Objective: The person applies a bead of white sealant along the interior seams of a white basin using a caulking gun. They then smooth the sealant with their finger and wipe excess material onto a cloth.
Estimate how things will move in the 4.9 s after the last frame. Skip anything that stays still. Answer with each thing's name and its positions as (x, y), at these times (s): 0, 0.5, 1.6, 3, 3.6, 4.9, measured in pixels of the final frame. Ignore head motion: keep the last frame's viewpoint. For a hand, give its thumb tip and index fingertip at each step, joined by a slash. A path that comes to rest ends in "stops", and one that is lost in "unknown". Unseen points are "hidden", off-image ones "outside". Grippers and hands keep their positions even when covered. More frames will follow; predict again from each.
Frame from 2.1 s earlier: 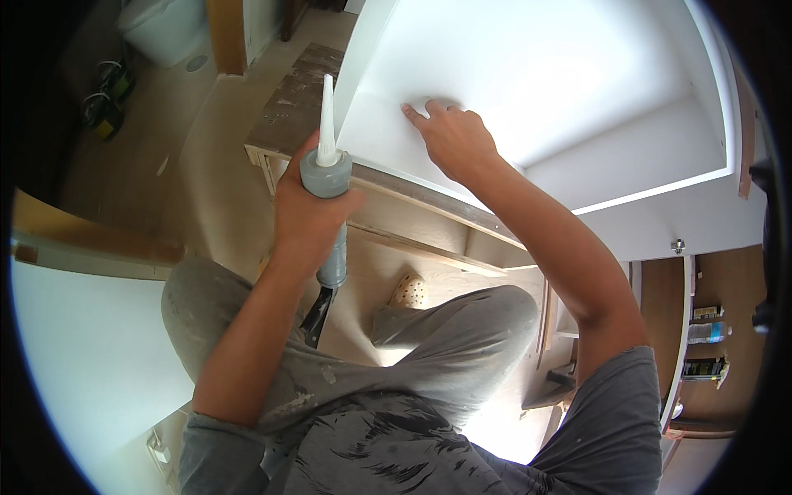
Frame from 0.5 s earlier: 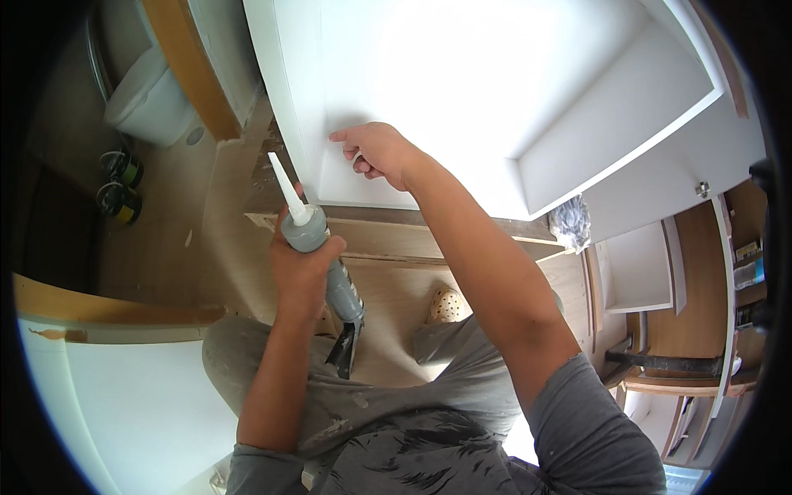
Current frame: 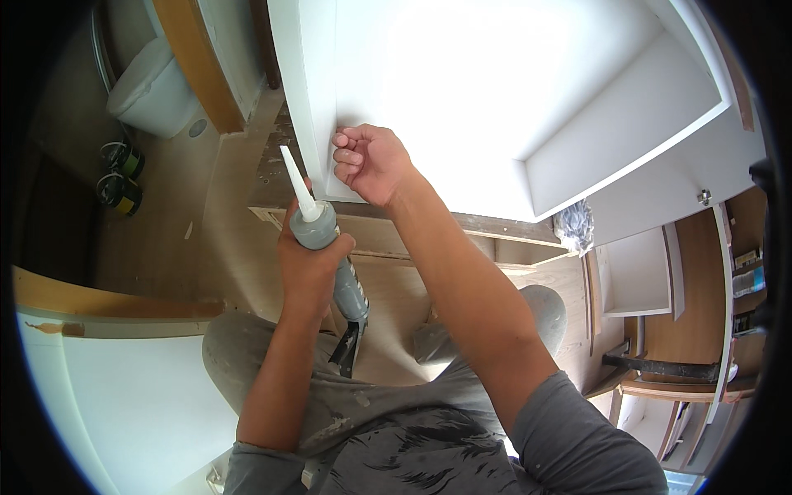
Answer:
grey caulking gun with sealant tube: (334, 264) (336, 263) (334, 268) (290, 244) (335, 335) (398, 362)
left hand: (348, 238)/(314, 185) (350, 238)/(316, 185) (346, 241)/(311, 187) (290, 232)/(259, 159) (207, 370)/(173, 283) (373, 384)/(338, 329)
right hand: (348, 132)/(348, 135) (363, 137)/(357, 139) (477, 171)/(438, 159) (571, 229)/(578, 237) (425, 401)/(390, 369) (491, 396)/(481, 417)

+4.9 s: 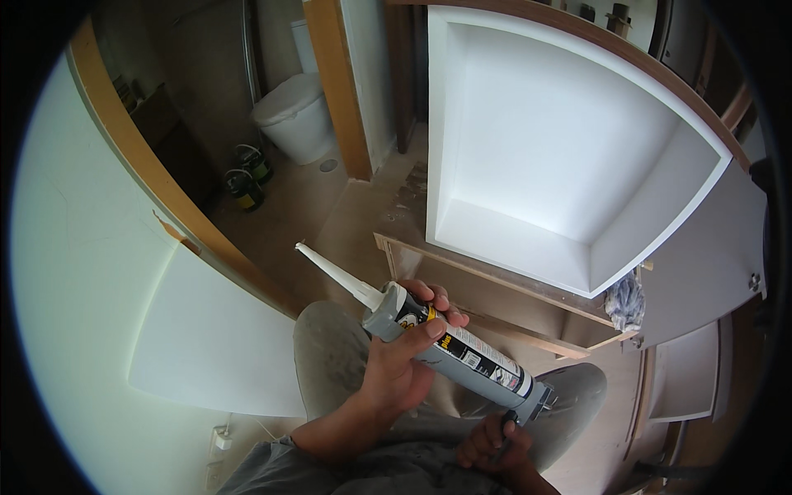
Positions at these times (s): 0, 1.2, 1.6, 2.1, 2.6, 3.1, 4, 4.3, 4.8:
grey caulking gun with sealant tube: (453, 350) (446, 348) (452, 325) (405, 245) (411, 254) stops
left hand: (437, 326)/(427, 292) (485, 347)/(472, 322) (486, 330)/(475, 302) (424, 231)/(416, 197) (430, 245)/(426, 208) (431, 250)/(428, 212) (430, 250)/(427, 215) (428, 249)/(425, 219) (429, 250)/(428, 210)
right hand: (514, 424)/(499, 445) (444, 330)/(448, 298) (464, 294)/(462, 270) (499, 230)/(494, 222) (515, 227)/(511, 224) (491, 229)/(506, 222) (450, 220)/(476, 212) (477, 225)/(478, 211) (522, 240)/(518, 228)

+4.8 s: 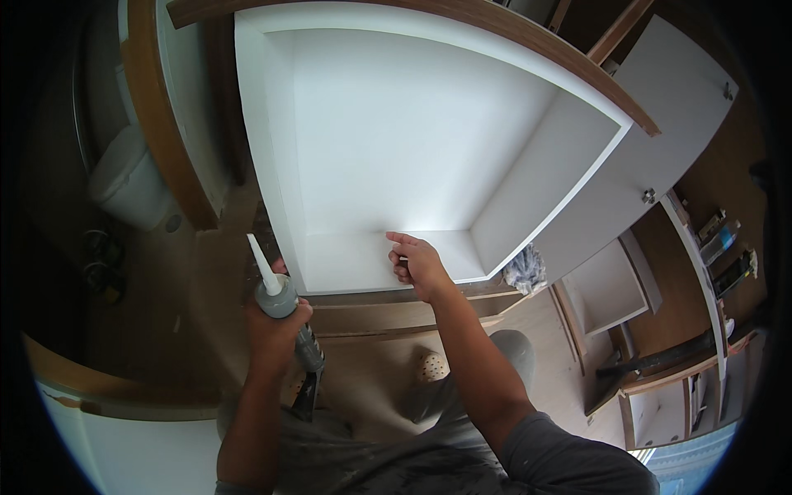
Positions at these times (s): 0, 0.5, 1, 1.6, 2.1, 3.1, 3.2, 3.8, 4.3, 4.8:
right hand: (397, 249)/(387, 237) (371, 247)/(375, 235) (322, 257)/(341, 231) (364, 246)/(385, 237) (311, 257)/(333, 232) (338, 248)/(325, 243) (332, 246)/(321, 240) (317, 246)/(310, 237) (322, 276)/(309, 263) (473, 294)/(462, 283)

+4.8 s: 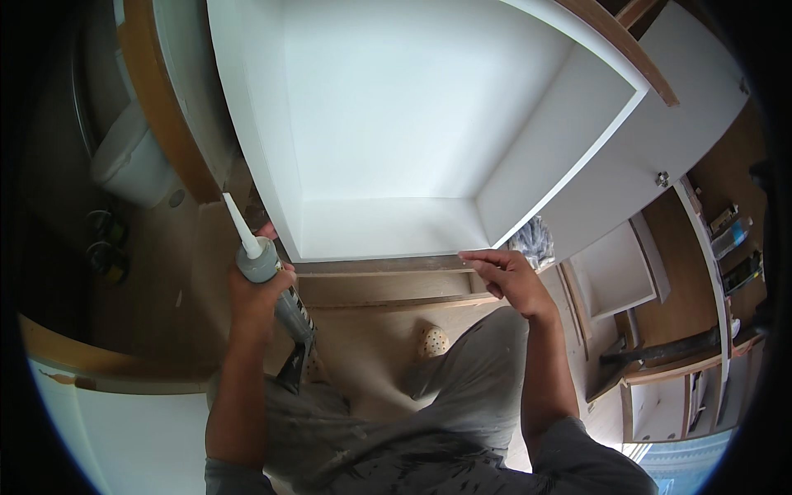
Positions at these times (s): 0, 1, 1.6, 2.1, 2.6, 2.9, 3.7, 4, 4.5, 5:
grey caulking gun with sealant tube: (281, 297) (292, 311) (293, 314) (298, 318) (364, 339) (371, 336) (378, 321) (377, 322) (385, 346) (386, 343)
left hand: (289, 274)/(274, 229) (285, 289)/(257, 234) (284, 293)/(259, 236) (292, 303)/(273, 249) (335, 349)/(303, 298) (342, 335)/(320, 286) (354, 323)/(329, 284) (368, 322)/(342, 288) (418, 357)/(410, 325) (417, 355)/(408, 328)
right hand: (475, 266)/(464, 254) (523, 250)/(536, 254) (525, 252)/(531, 249) (531, 269)/(532, 274) (432, 389)/(397, 380) (445, 404)/(433, 410) (441, 370)/(440, 391) (421, 375)/(415, 372) (388, 335)/(392, 291) (380, 321)/(370, 294)

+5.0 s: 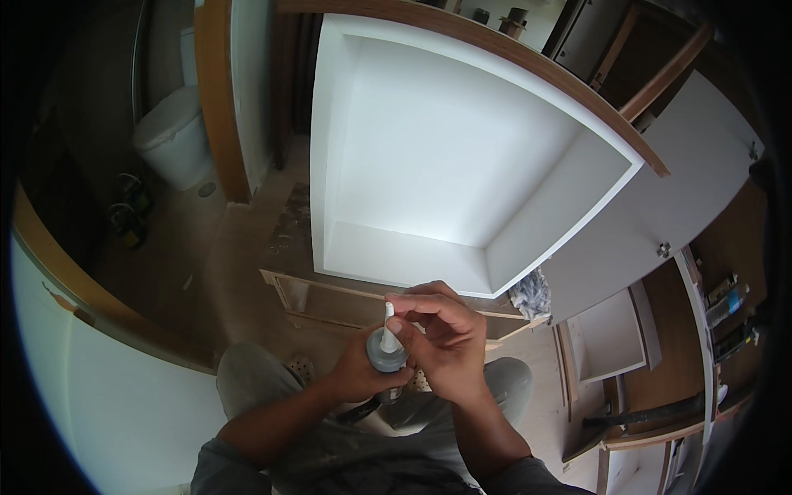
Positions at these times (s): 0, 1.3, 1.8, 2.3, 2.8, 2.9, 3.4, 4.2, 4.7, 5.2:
grey caulking gun with sealant tube: (387, 354) (319, 308) (318, 308) (318, 307) (317, 310) (315, 308) (315, 310) (317, 318) (314, 316) (325, 369)
left hand: (412, 369)/(409, 345) (334, 292)/(315, 242) (334, 293)/(315, 242) (333, 293)/(314, 242) (331, 291)/(311, 242) (330, 291)/(309, 241) (324, 295)/(308, 238) (326, 293)/(308, 237) (326, 293)/(309, 242) (251, 366)/(225, 304)
right hand: (392, 324)/(391, 298) (425, 259)/(427, 252) (411, 257)/(424, 242) (384, 252)/(401, 238) (364, 249)/(383, 234) (360, 248)/(380, 232) (405, 288)/(398, 255) (522, 306)/(528, 297) (528, 311)/(533, 311) (403, 444)/(375, 411)

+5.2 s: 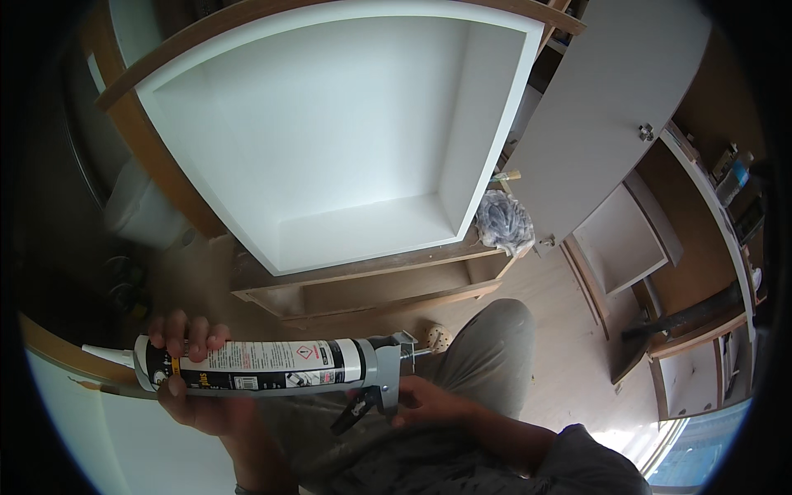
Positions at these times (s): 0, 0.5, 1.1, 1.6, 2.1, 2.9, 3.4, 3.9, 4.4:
grey caulking gun with sealant tube: (266, 368) (307, 409) (362, 371) (363, 365) (363, 359) (334, 359) (340, 344) (306, 323) (275, 309)
left hand: (182, 379)/(158, 337) (179, 430)/(152, 380) (330, 381)/(282, 337) (339, 371)/(291, 333) (336, 365)/(294, 330) (377, 350)/(353, 334) (376, 341)/(350, 314) (319, 306)/(299, 283) (277, 285)/(247, 249)
right hand: (385, 423)/(356, 394) (441, 468)/(396, 460) (456, 416)/(452, 431) (453, 403)/(452, 422) (443, 396)/(441, 417) (322, 380)/(306, 332) (321, 329)/(309, 308) (362, 257)/(352, 235) (402, 211)/(399, 206)

